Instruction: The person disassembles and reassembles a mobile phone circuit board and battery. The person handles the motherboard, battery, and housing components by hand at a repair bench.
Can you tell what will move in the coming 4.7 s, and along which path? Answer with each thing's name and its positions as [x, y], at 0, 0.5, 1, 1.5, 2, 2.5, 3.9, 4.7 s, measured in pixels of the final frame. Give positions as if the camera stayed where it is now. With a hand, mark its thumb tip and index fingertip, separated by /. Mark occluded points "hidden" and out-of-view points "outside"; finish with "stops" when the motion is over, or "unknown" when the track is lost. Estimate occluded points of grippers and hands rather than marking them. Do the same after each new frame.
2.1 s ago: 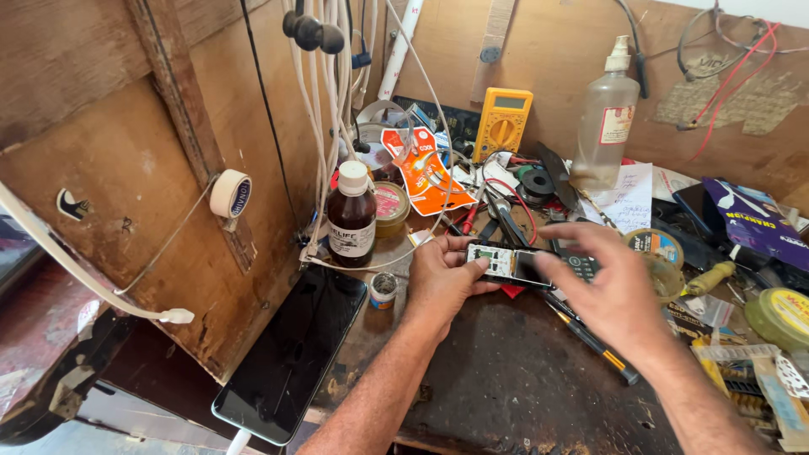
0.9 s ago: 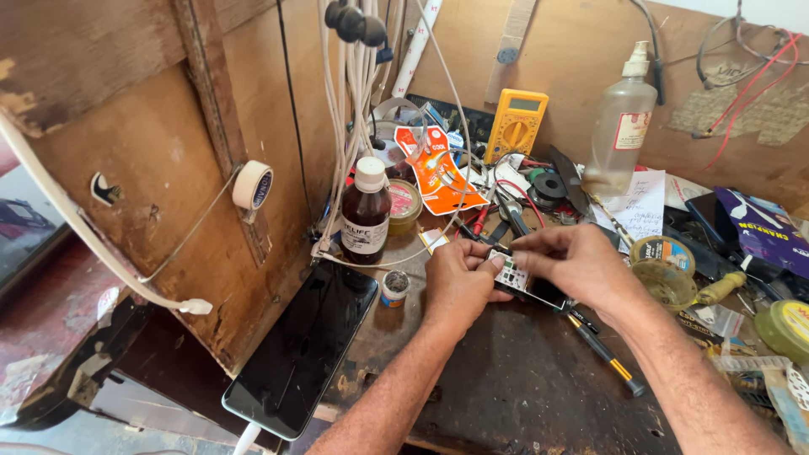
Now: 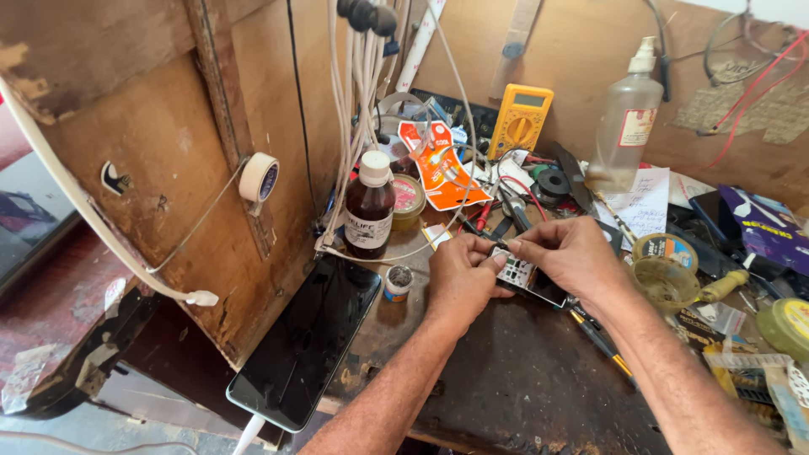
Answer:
opened keypad phone with circuit board and screen: [528, 277] [530, 281] [529, 269] [507, 257] [508, 296] [516, 297] [501, 294] [514, 292]
red phone battery: [530, 290] [530, 290] [530, 290] [530, 283] [551, 265] [547, 257] stops
left hand: [504, 255]/[501, 254] [502, 249]/[500, 256] [510, 261]/[503, 243] [490, 265]/[479, 240] [500, 313]/[479, 272] [514, 313]/[508, 275] [509, 314]/[496, 258] [517, 315]/[507, 266]
right hand: [513, 248]/[516, 251] [512, 250]/[514, 253] [624, 250]/[618, 245] [526, 290]/[554, 265] [578, 269]/[583, 259] [563, 284]/[569, 277] [523, 287]/[528, 282] [559, 289]/[555, 279]

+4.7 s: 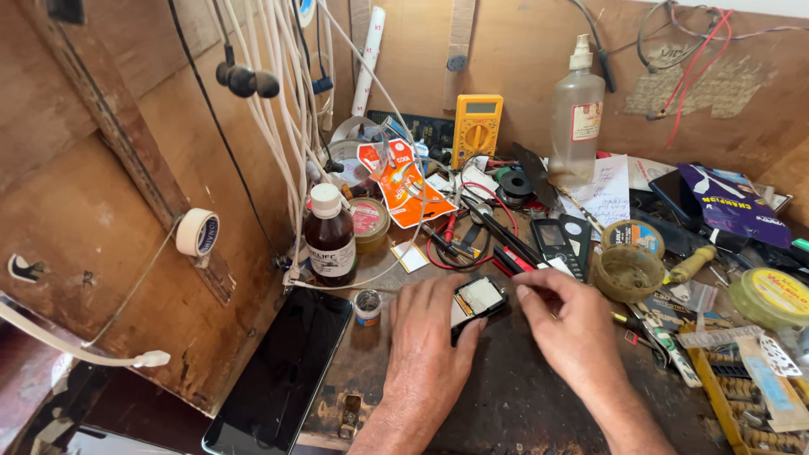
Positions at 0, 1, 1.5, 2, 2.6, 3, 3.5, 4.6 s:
left hand: [477, 327]/[461, 280] [475, 325]/[467, 279] [474, 326]/[467, 280] [481, 327]/[473, 276] [491, 319]/[465, 265] [501, 309]/[463, 273] [463, 285]/[471, 255] [484, 313]/[464, 249]
right hand: [522, 292]/[519, 282] [508, 295]/[499, 280] [497, 278]/[503, 277] [515, 277]/[508, 272] [517, 293]/[507, 282] [501, 281]/[496, 273] [490, 265]/[487, 261] [482, 263]/[472, 247]

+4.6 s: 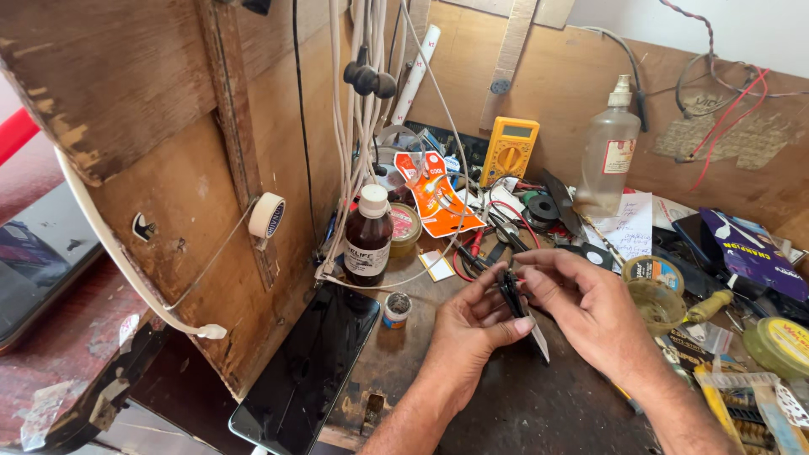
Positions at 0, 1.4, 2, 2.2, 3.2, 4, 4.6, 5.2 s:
opened keypad phone with circuit board and screen: [520, 310] [507, 303] [507, 298] [510, 298] [501, 266] [498, 263] stops
left hand: [529, 328]/[509, 265] [517, 324]/[498, 273] [523, 324]/[493, 278] [516, 328]/[493, 278] [516, 279]/[488, 248] [521, 276]/[483, 245] [513, 277]/[489, 247] [521, 279]/[487, 247]
right hand: [531, 279]/[520, 263] [511, 298]/[506, 274] [526, 337]/[532, 335] [527, 337]/[529, 330] [522, 302]/[527, 273] [541, 298]/[549, 272] [519, 307]/[520, 271] [520, 306]/[510, 255]

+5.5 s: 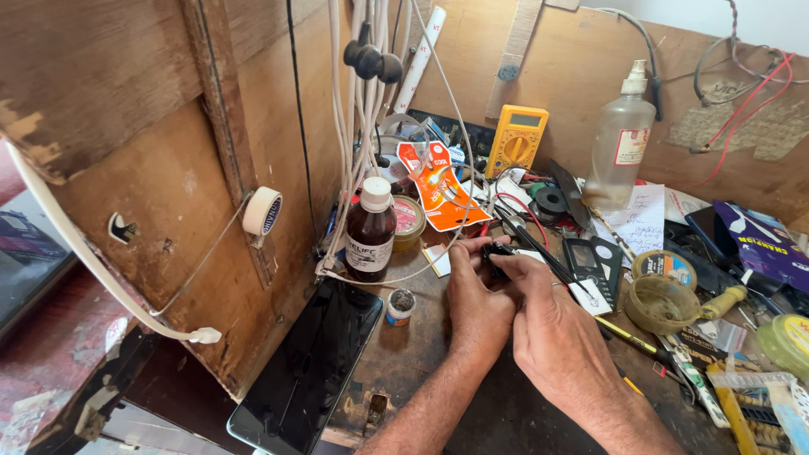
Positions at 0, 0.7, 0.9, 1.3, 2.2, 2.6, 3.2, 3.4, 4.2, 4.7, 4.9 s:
opened keypad phone with circuit board and screen: [498, 257] [500, 263] [500, 262] [501, 262] [528, 287] [536, 297] [542, 309] [542, 311] [539, 318] [535, 308] [537, 309]
left hand: [524, 278]/[489, 245] [523, 279]/[490, 246] [524, 277]/[489, 245] [526, 280]/[489, 248] [505, 255]/[535, 250] [519, 260]/[549, 257] [546, 284]/[551, 264] [544, 286]/[540, 267] [541, 293]/[538, 279] [538, 283]/[539, 272] [537, 282]/[535, 272]
right hand: [525, 309]/[518, 259] [537, 300]/[535, 272] [534, 301]/[531, 270] [534, 300]/[531, 271] [588, 265]/[585, 249] [542, 260]/[547, 251] [550, 273]/[555, 266] [549, 268]/[552, 269] [534, 275]/[548, 271] [567, 253]/[556, 265] [561, 256]/[558, 265]

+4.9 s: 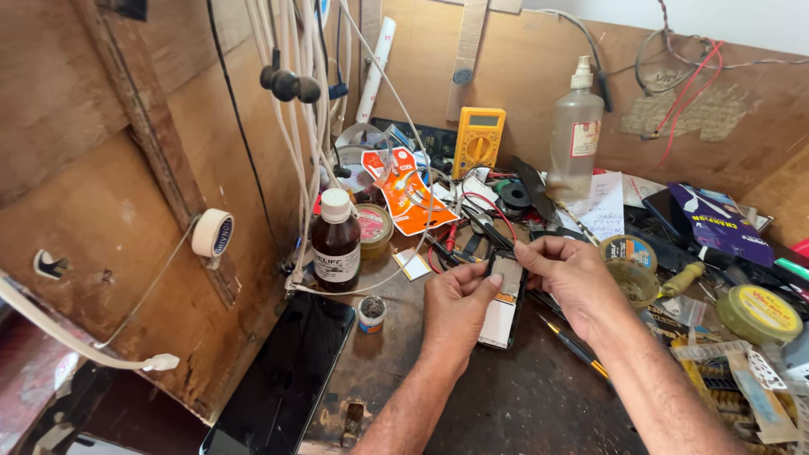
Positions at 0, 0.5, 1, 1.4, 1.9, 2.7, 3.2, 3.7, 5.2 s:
left hand: [498, 275]/[497, 266] [497, 274]/[497, 265] [489, 270]/[492, 260] [489, 270]/[489, 259] [501, 274]/[503, 272] [507, 279]/[509, 281] [501, 279]/[505, 280] [500, 278]/[505, 275] [488, 275]/[497, 278]
right hand: [520, 248]/[519, 257] [516, 260]/[515, 264] [500, 268]/[500, 259] [502, 273]/[503, 265] [512, 267]/[507, 256] [493, 262]/[498, 263] [502, 272]/[502, 268] [507, 272]/[503, 266] [497, 289]/[499, 266]

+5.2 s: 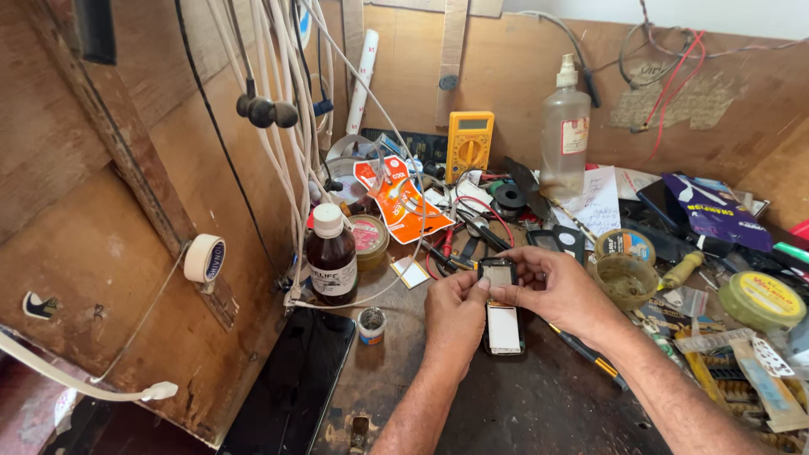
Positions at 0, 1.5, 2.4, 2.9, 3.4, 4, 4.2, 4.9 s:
opened keypad phone with circuit board and screen: [502, 307] [500, 310] [630, 385] [784, 438] [638, 386] [503, 338] [511, 324] [502, 316]
left hand: [485, 280]/[495, 283] [498, 292]/[499, 281] [620, 357]/[624, 339] [643, 407]/[650, 393] [594, 403]/[600, 394] [498, 310]/[499, 305] [507, 300]/[504, 302] [500, 291]/[500, 286]
right hand: [495, 294]/[496, 271] [508, 298]/[502, 267] [615, 330]/[624, 336] unknown

